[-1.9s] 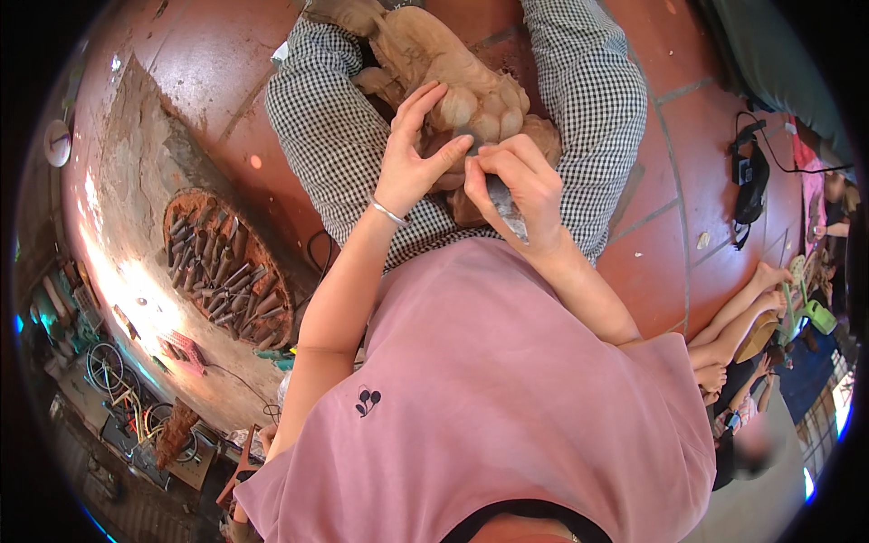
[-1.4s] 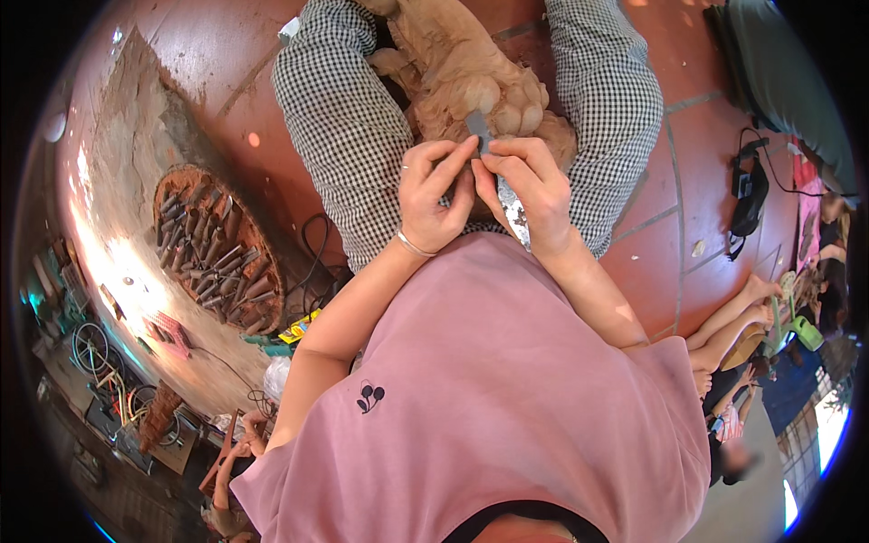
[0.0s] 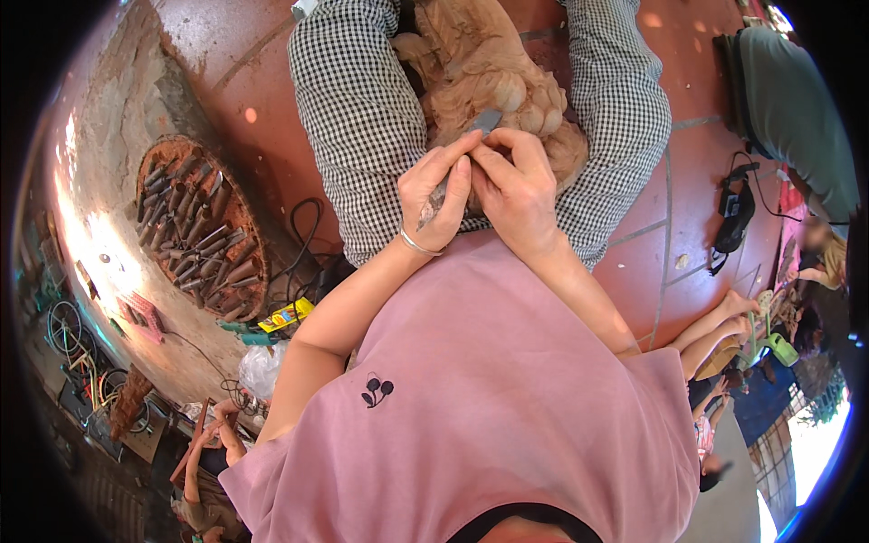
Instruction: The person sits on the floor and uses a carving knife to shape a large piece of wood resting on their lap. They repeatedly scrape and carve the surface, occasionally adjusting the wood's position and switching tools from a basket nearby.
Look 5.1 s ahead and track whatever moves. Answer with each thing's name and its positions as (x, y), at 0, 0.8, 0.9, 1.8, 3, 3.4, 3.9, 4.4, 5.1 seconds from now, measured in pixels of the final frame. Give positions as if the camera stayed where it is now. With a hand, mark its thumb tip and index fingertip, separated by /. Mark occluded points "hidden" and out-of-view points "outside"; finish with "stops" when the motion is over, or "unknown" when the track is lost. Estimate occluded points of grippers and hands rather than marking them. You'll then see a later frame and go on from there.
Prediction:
carved wooden statue: (486, 81) (484, 83) (484, 85) (498, 76) (500, 79) (496, 68) stops
flat steel carving knife: (459, 166) (450, 170) (461, 180) (621, 80) (623, 114) (592, 142) (595, 138) (588, 145) (585, 140)
left hand: (472, 166)/(473, 131) (457, 175)/(470, 138) (475, 193)/(477, 140) (553, 154)/(551, 90) (549, 152)/(539, 99) (546, 153)/(563, 106) stops
right hand: (475, 165)/(474, 144) (472, 169)/(470, 152) (484, 169)/(479, 149) (619, 65)/(617, 60) (589, 88)/(586, 92) (566, 114)/(578, 108) (567, 108)/(572, 103) stops

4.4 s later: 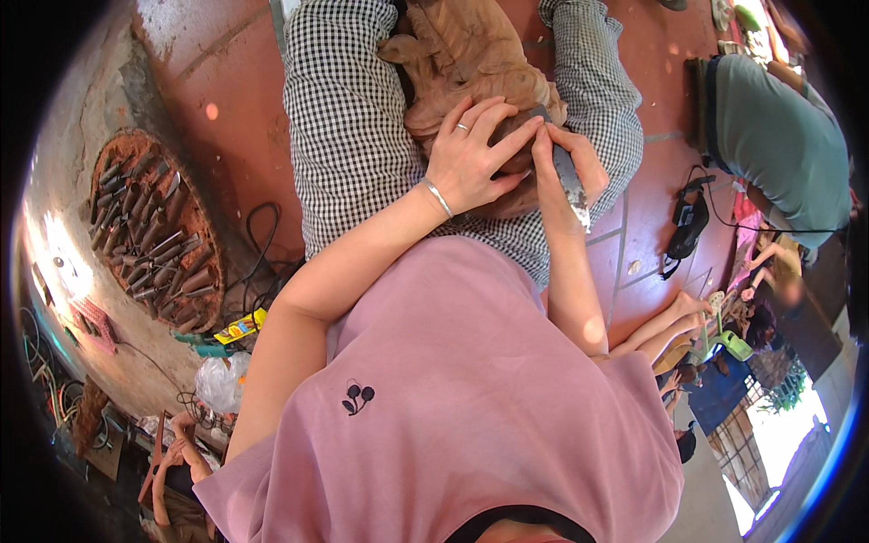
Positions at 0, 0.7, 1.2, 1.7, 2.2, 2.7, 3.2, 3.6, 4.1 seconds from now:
flat steel carving knife: (563, 163) (561, 159) (553, 169) (568, 166) (576, 156) (579, 156) (582, 155) (585, 145) (584, 148)
right hand: (542, 130)/(550, 126) (541, 128)/(549, 124) (535, 133)/(544, 130) (544, 131)/(552, 127) (547, 125)/(551, 122) (551, 123)/(553, 119) (559, 122)/(558, 124) (561, 116)/(558, 115) (567, 113)/(561, 119)

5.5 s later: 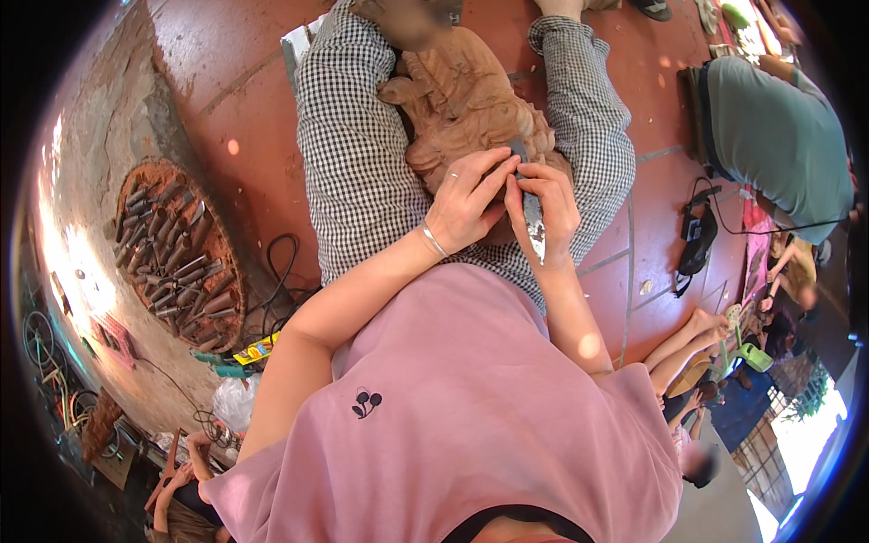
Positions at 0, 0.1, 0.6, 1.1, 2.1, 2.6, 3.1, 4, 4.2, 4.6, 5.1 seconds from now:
carved wooden statue: (475, 117) (474, 117) (470, 117) (469, 120) (465, 113) (466, 109) (460, 105) (462, 106) (463, 105) (464, 98) (457, 100)
flat steel carving knife: (530, 201) (526, 197) (536, 186) (559, 179) (537, 167) (569, 167) (579, 149) (556, 152) (574, 157) (573, 151) (549, 155)
left hand: (501, 197)/(515, 159) (502, 194)/(513, 157) (503, 201)/(500, 180) (506, 199)/(493, 176) (507, 200)/(496, 178) (516, 199)/(503, 178) (522, 195)/(506, 167) (519, 196)/(505, 170) (516, 198)/(503, 160) (519, 192)/(505, 143) (521, 192)/(506, 144)
right hand: (511, 180)/(524, 182) (508, 178)/(520, 180) (520, 177)/(532, 163) (521, 154)/(532, 149) (513, 147)/(521, 140) (526, 144)/(532, 139) (540, 135)/(546, 130) (527, 136)/(534, 130) (539, 136)/(544, 133) (536, 133)/(543, 131) (522, 138)/(531, 135)

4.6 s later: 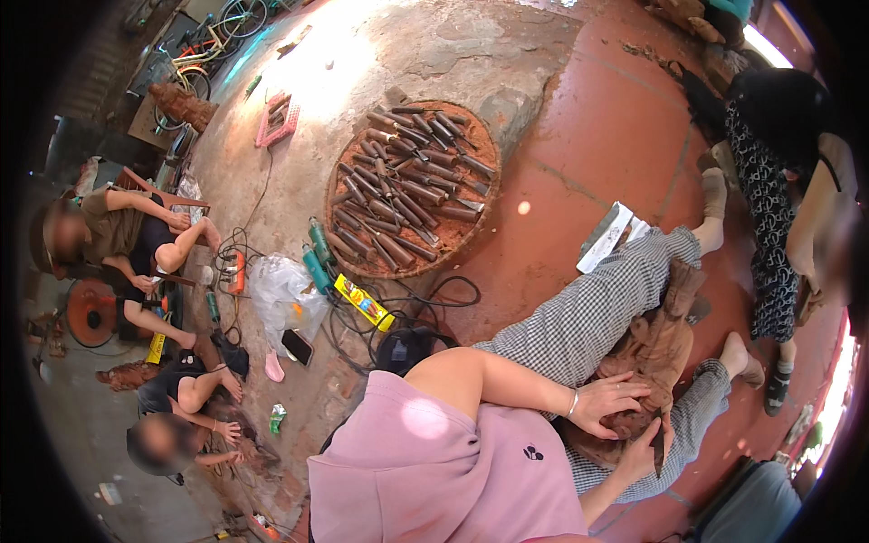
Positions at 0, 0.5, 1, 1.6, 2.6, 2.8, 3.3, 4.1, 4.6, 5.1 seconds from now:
flat steel carving knife: (659, 445) (648, 435) (657, 448) (651, 442) (637, 449) (635, 447) (638, 449) (649, 407) (670, 405) (656, 401)
right hand: (656, 419)/(657, 421) (648, 414)/(652, 417) (658, 421)/(658, 421) (649, 421)/(653, 422) (646, 426)/(649, 424) (644, 425)/(649, 422) (646, 424)/(650, 423) (647, 411)/(655, 403) stops

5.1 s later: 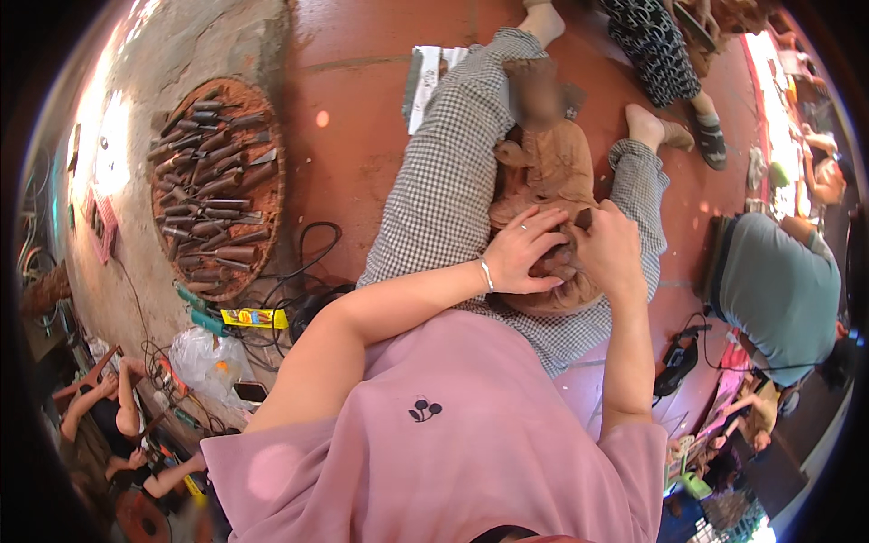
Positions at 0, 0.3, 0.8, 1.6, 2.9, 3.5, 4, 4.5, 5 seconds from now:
carved wooden statue: (546, 190) (545, 193) (535, 222) stops
flat steel carving knife: (582, 219) (598, 215) (510, 164) (399, 163) (410, 163) stops
left hand: (557, 279)/(563, 237) (558, 268)/(565, 235) (324, 133)/(332, 126) (212, 187)/(211, 198) (204, 233)/(194, 238) (207, 222)/(203, 228) (215, 216)/(217, 220) (213, 213)/(214, 218) (252, 238)/(249, 248)
right hand: (580, 224)/(584, 218) (586, 221)/(591, 215) (486, 152)/(475, 158) (378, 160)/(375, 165) (389, 157)/(384, 162) (389, 156)/(385, 161) (394, 155)/(388, 160) (396, 153)/(391, 155) (394, 160)/(388, 161)

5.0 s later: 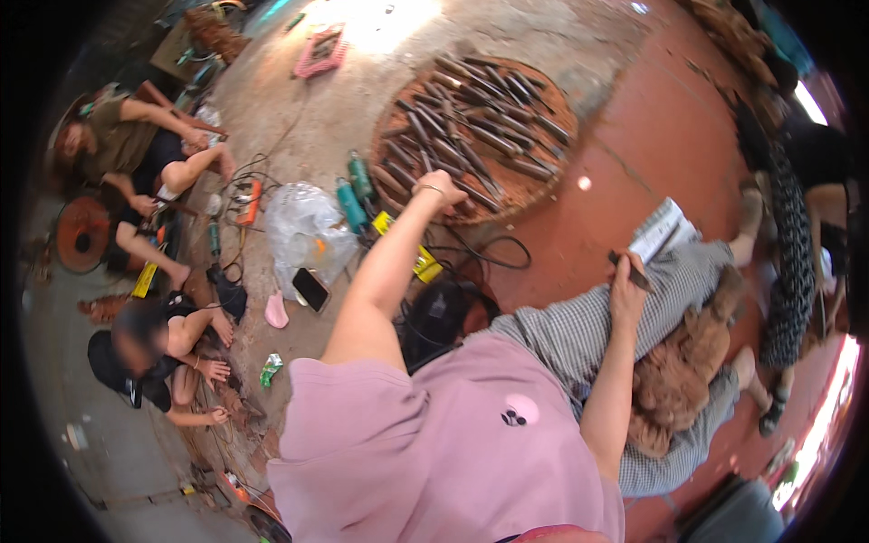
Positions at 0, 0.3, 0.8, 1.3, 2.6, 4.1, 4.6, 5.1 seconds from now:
carved wooden statue: (682, 369) (682, 369) (682, 369) (682, 369) (694, 357) (680, 371) stops
flat steel carving knife: (631, 271) (633, 273) (632, 274) (636, 272) hidden (682, 439) stops
left hand: (461, 197)/(446, 201) (466, 194)/(458, 204) (488, 177)/(480, 178) (515, 176)/(508, 176) (635, 400)/(674, 354) (660, 348)/(666, 340) (654, 339)/(651, 329) (656, 347)/(655, 335)
right hand: (623, 259)/(615, 255) (625, 259)/(616, 255) (625, 257)/(616, 255) (628, 255)/(619, 254) (703, 375)/(702, 376) (689, 422)/(685, 420) (692, 414)/(687, 411) (694, 417)/(689, 414)

